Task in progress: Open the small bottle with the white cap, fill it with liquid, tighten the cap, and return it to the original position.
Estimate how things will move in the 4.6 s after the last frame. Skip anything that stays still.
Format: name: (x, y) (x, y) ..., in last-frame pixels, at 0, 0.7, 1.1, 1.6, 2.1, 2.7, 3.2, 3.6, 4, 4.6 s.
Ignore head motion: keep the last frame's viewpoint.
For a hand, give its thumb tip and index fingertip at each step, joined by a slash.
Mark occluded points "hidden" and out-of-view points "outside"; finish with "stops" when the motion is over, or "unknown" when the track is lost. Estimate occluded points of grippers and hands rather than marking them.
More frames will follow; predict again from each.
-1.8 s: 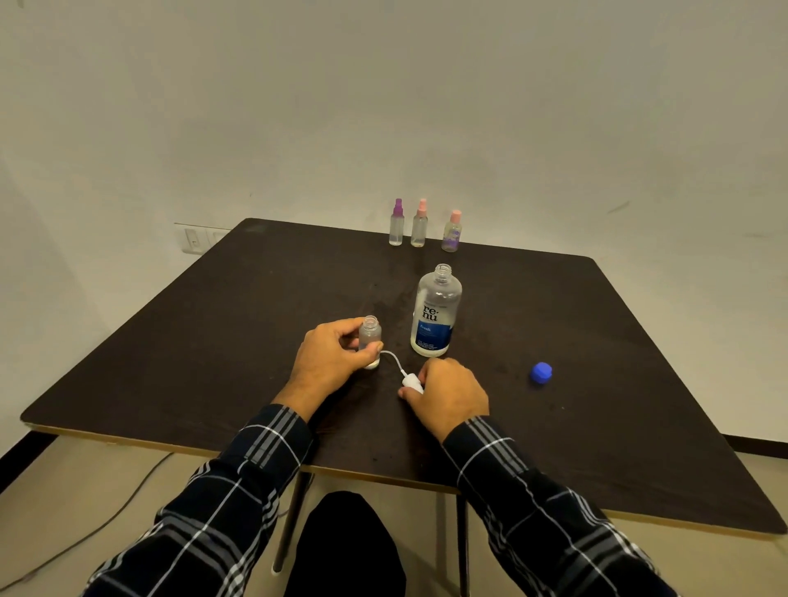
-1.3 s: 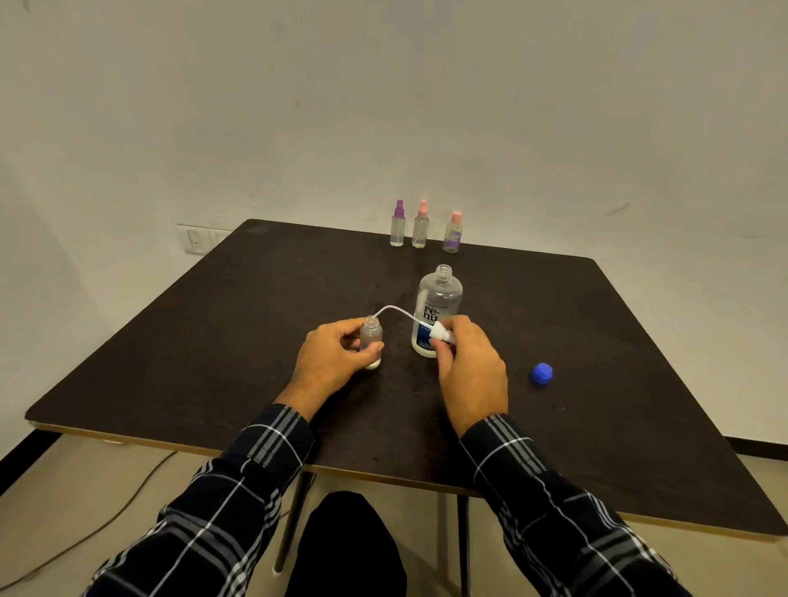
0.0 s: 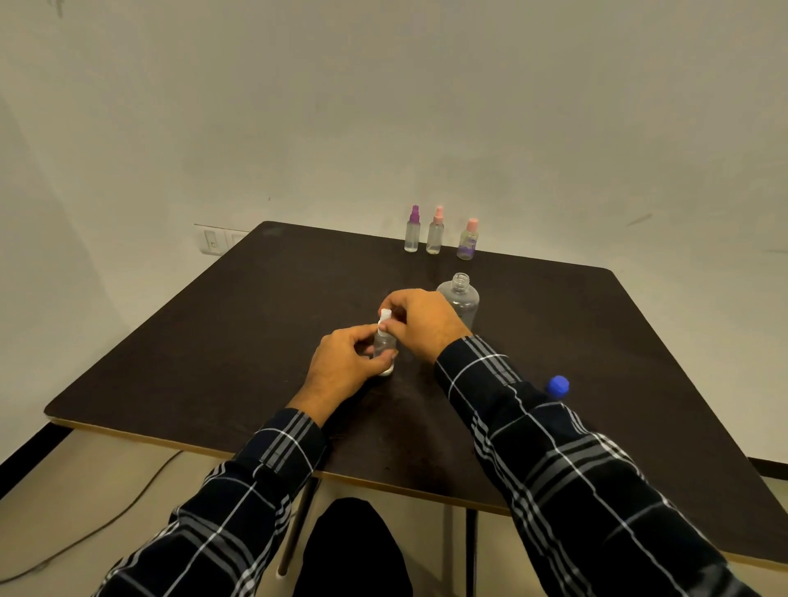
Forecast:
small clear spray bottle: (384, 348) (386, 349) (385, 350) (385, 351) (385, 351) (384, 349) (385, 348) (385, 352) (385, 352) (437, 296)
white spray cap with tube: (385, 319) (388, 319) (387, 319) (388, 322) (387, 321) (386, 320) (387, 320) (387, 323) (385, 324) (439, 272)
large clear bottle with blue label: (456, 313) (456, 313) (456, 313) (456, 313) (456, 313) (456, 313) (456, 313) (456, 313) (456, 314) (513, 293)
left hand: (392, 355)/(388, 329) (393, 354)/(391, 329) (391, 356)/(391, 331) (387, 358)/(393, 334) (389, 356)/(393, 332) (390, 355)/(394, 331) (392, 354)/(394, 329) (394, 354)/(391, 333) (394, 355)/(389, 332) (447, 298)/(441, 279)
right hand: (384, 320)/(382, 311) (386, 327)/(383, 314) (381, 334)/(379, 300) (371, 338)/(387, 309) (372, 334)/(385, 308) (377, 332)/(379, 320) (385, 331)/(382, 320) (437, 325)/(468, 332) (426, 337)/(460, 314) (480, 322)/(519, 307)

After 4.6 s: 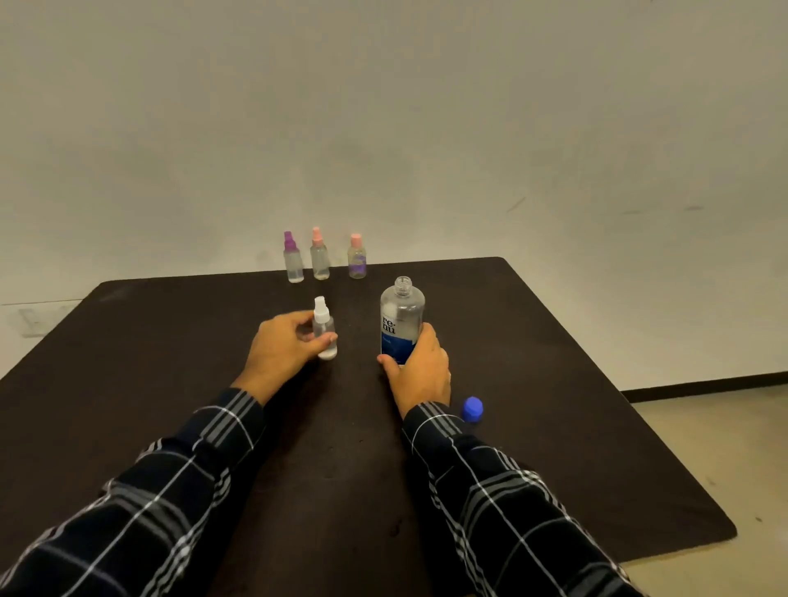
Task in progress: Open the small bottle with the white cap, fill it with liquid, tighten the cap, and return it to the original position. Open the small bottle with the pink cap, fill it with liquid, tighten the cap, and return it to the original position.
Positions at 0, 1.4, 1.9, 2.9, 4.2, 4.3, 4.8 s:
small clear spray bottle: (325, 337) (344, 260) hidden hidden (326, 279) stops
white spray cap with tube: (321, 309) (340, 239) hidden hidden (323, 253) stops
large clear bottle with blue label: (400, 324) (405, 314) (405, 314) (407, 316) (366, 379) stops
small bottle with purple label: (357, 263) (357, 263) (357, 263) (361, 265) (263, 443) (266, 441) (271, 439)
pink screw cap: (356, 240) (356, 240) (357, 241) (360, 242) (252, 419) (254, 415) (268, 408)
left hand: (336, 338)/(327, 315) (341, 259)/(331, 242) (352, 263)/(355, 228) (354, 253)/(353, 235) (282, 440)/(272, 395) (283, 444)/(262, 386) (289, 448)/(271, 421)
right hand: (380, 356)/(418, 327) (384, 343)/(423, 313) (384, 343)/(422, 315) (384, 344)/(423, 317) (358, 439)/(391, 378) (364, 435)/(385, 399) (253, 417)/(277, 406)

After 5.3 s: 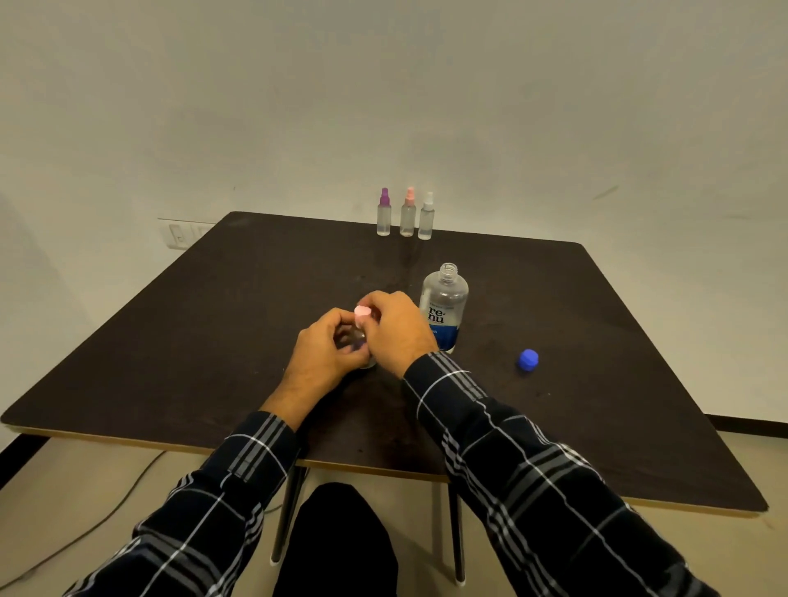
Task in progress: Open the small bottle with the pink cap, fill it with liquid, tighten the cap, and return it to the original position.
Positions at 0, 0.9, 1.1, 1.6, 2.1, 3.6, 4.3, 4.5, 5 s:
large clear bottle with blue label: (442, 310) (442, 310) (442, 310) (442, 310) (441, 301) (413, 293) stops
pink screw cap: (363, 314) (364, 314) (395, 336) (410, 368) stops
right hand: (360, 319)/(360, 305) (358, 338)/(354, 308) (395, 336)/(400, 329) (441, 346)/(465, 331) (429, 325)/(442, 280) (420, 309)/(406, 268) stops

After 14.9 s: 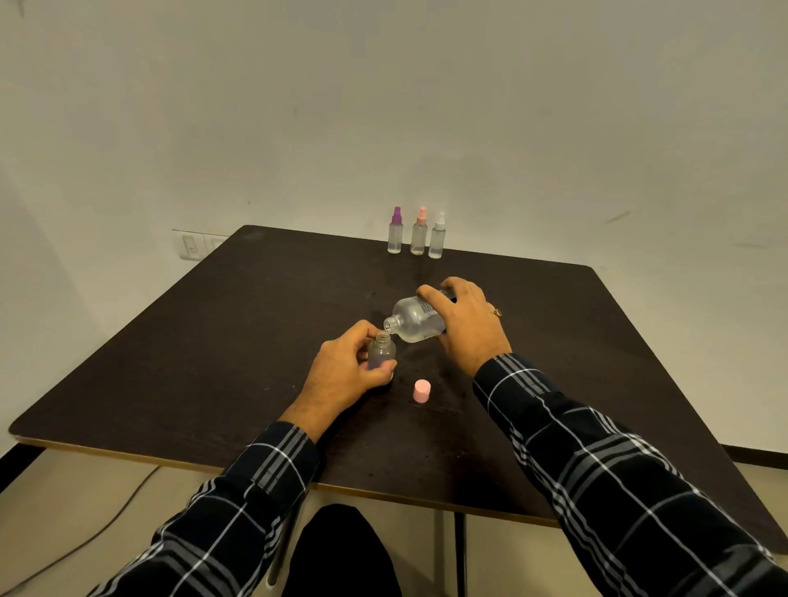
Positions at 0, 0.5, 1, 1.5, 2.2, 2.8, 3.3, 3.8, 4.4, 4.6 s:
large clear bottle with blue label: (428, 315) (430, 322) (458, 327) stops
pink screw cap: (421, 390) (421, 390) (421, 390) (421, 390) (390, 326) (379, 332) (382, 333) stops
right hand: (435, 332)/(423, 288) (428, 350)/(436, 297) (437, 343)/(465, 307) (422, 367)/(454, 363) (392, 334)/(388, 313) (374, 344)/(370, 308) (380, 340)/(376, 311) (374, 354)/(378, 315) (374, 351)/(378, 322) (378, 348)/(381, 322)

